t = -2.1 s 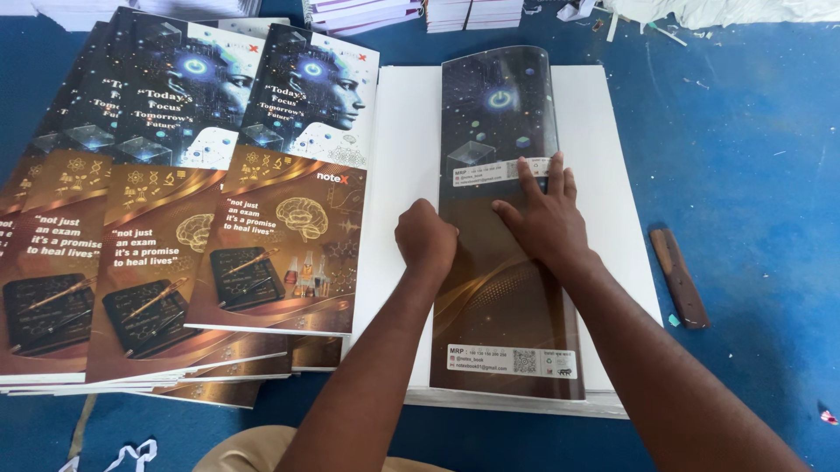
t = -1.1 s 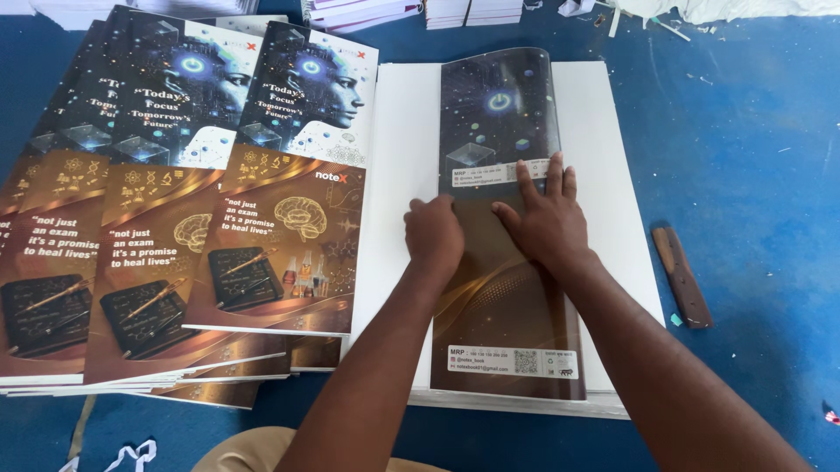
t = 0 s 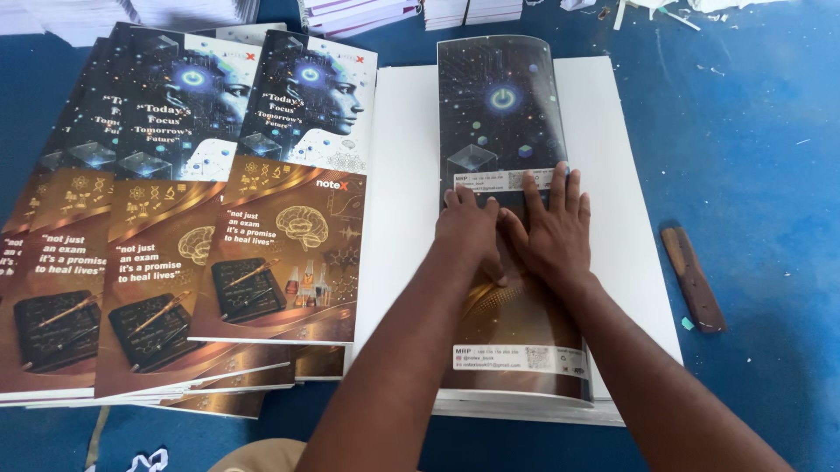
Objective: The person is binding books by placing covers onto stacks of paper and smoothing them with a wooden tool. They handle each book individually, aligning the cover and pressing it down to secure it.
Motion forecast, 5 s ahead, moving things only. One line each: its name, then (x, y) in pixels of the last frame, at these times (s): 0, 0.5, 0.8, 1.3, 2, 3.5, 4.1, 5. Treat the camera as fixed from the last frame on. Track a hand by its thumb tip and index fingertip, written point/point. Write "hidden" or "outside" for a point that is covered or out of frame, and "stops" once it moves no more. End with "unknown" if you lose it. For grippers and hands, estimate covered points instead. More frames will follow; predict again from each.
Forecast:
flat brown wooden tool: (693, 278) (693, 278) (693, 278) (693, 278) (679, 252) (577, 217) (570, 186) (563, 150)
right hand: (502, 214)/(529, 174) (520, 204)/(548, 169) (548, 191)/(559, 167) (645, 223)/(646, 219) (663, 250)/(672, 242) (567, 224)/(559, 197) (563, 194)/(557, 169) (557, 159)/(555, 133)

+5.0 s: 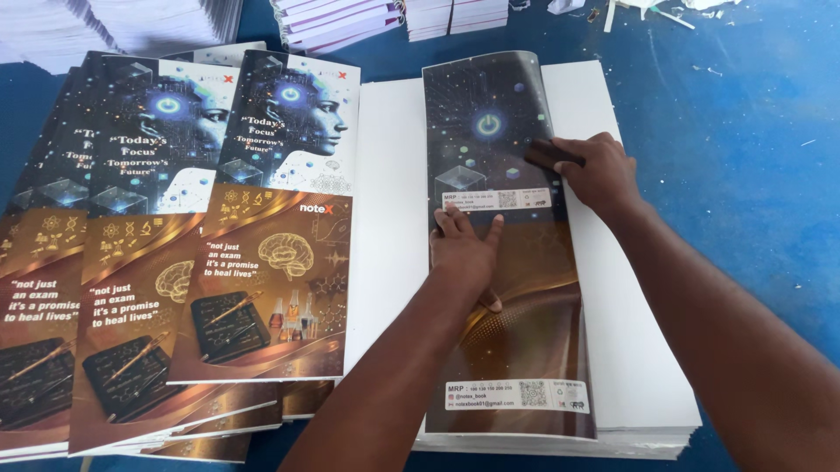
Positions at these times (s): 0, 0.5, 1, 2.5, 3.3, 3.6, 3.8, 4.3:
flat brown wooden tool: (566, 163) (565, 138) (562, 120) (559, 87) (558, 112) (562, 125) (561, 136) (563, 166)
right hand: (560, 168)/(556, 140) (558, 144)/(557, 120) (556, 129)/(558, 106) (554, 91)/(564, 71) (553, 118)/(557, 96) (554, 131)/(556, 108) (553, 140)/(556, 116) (555, 169)/(557, 144)

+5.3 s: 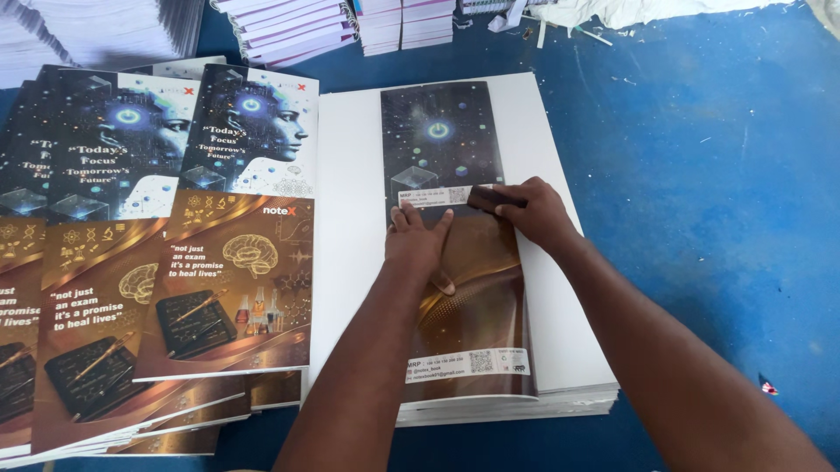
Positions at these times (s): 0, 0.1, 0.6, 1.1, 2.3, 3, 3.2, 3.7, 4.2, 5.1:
flat brown wooden tool: (505, 206) (506, 210) (509, 232) (508, 253) (518, 291) (524, 314) (525, 323) (530, 343) (535, 366) (536, 365)
right hand: (500, 212)/(496, 187) (500, 217)/(497, 193) (502, 238)/(498, 214) (502, 261)/(496, 236) (512, 299)/(502, 278) (520, 323)/(505, 302) (522, 332)/(507, 312) (528, 354)/(509, 335) (534, 376)/(509, 355) (537, 369)/(517, 360)

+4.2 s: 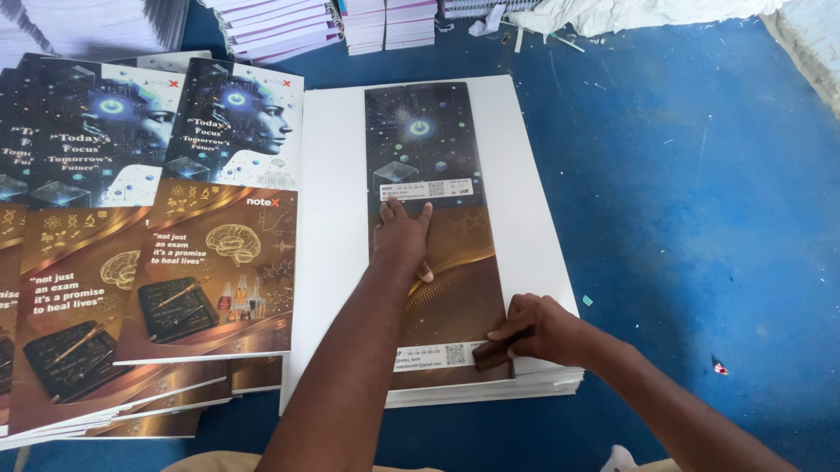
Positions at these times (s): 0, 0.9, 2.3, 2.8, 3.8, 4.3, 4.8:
flat brown wooden tool: (511, 347) (512, 346) (591, 252) stops
left hand: (422, 284)/(427, 202) (422, 284)/(428, 201) (424, 286)/(428, 202) (430, 284)/(430, 203) (433, 264)/(422, 239) (512, 288)/(435, 241) (511, 275)/(454, 243)
right hand: (509, 355)/(486, 335) (512, 349)/(494, 340) (528, 257)/(529, 242) (488, 264)/(509, 240) (493, 242)/(499, 246) (518, 226)/(508, 229) (515, 230)/(509, 231)

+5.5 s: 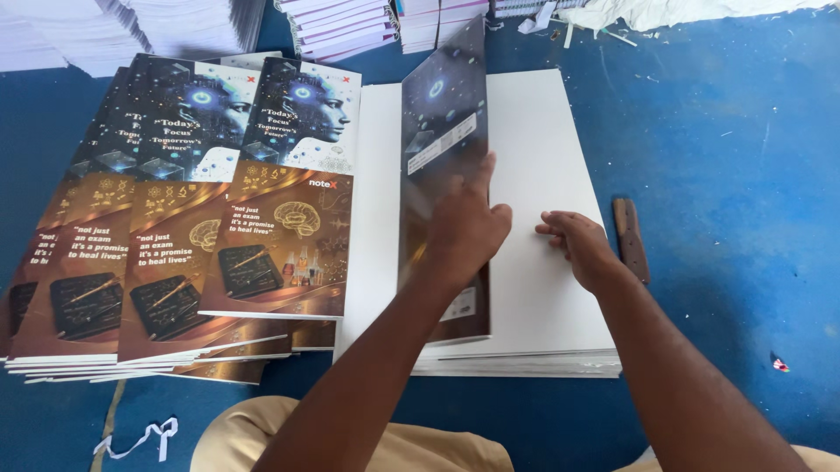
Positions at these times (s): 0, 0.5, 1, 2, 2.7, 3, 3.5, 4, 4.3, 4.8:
folded notebook with blue and brown cover: (444, 186) (422, 175) (383, 173) (303, 180) (281, 185) stops
left hand: (499, 208)/(485, 158) (452, 203)/(447, 167) (385, 200)/(390, 153) (266, 201)/(272, 153) (236, 215)/(238, 170) (226, 224)/(227, 190) (228, 231)/(232, 204) (272, 200)/(274, 188) (345, 218)/(343, 212) (390, 248)/(361, 236)
right hand: (546, 217)/(544, 218) (544, 218)/(545, 218) (543, 218)/(544, 216) (540, 216)/(542, 216) (542, 219)/(544, 218) (543, 220)/(545, 218) (543, 220)/(546, 218) (542, 220)/(546, 217) (545, 222)/(547, 217) (553, 235)/(560, 217)

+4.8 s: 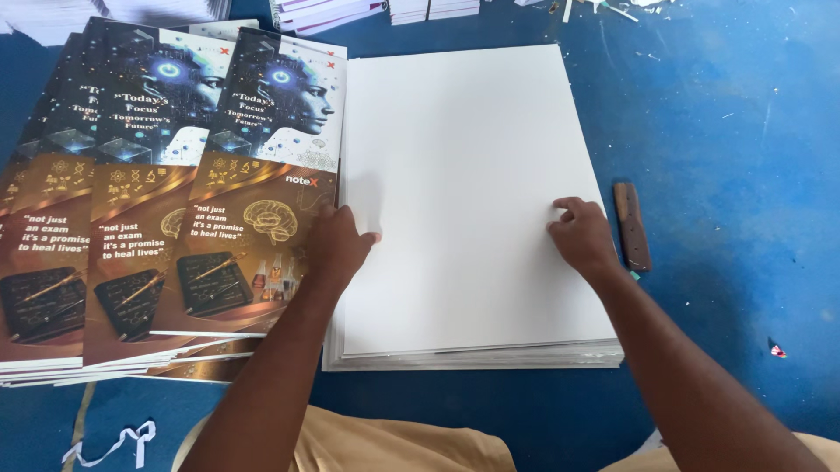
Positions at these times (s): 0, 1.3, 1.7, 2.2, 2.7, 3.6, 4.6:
left hand: (380, 236)/(349, 223) (376, 227)/(345, 215) (375, 224)/(343, 211) (364, 215)/(343, 227) (365, 219)/(345, 233) (357, 212)/(342, 219) (558, 327)/(565, 355)
right hand: (550, 223)/(557, 204) (585, 199)/(603, 201) (589, 199)/(603, 196) (593, 201)/(602, 199) (596, 199)/(604, 201) (586, 222)/(595, 194) (586, 221)/(590, 218)

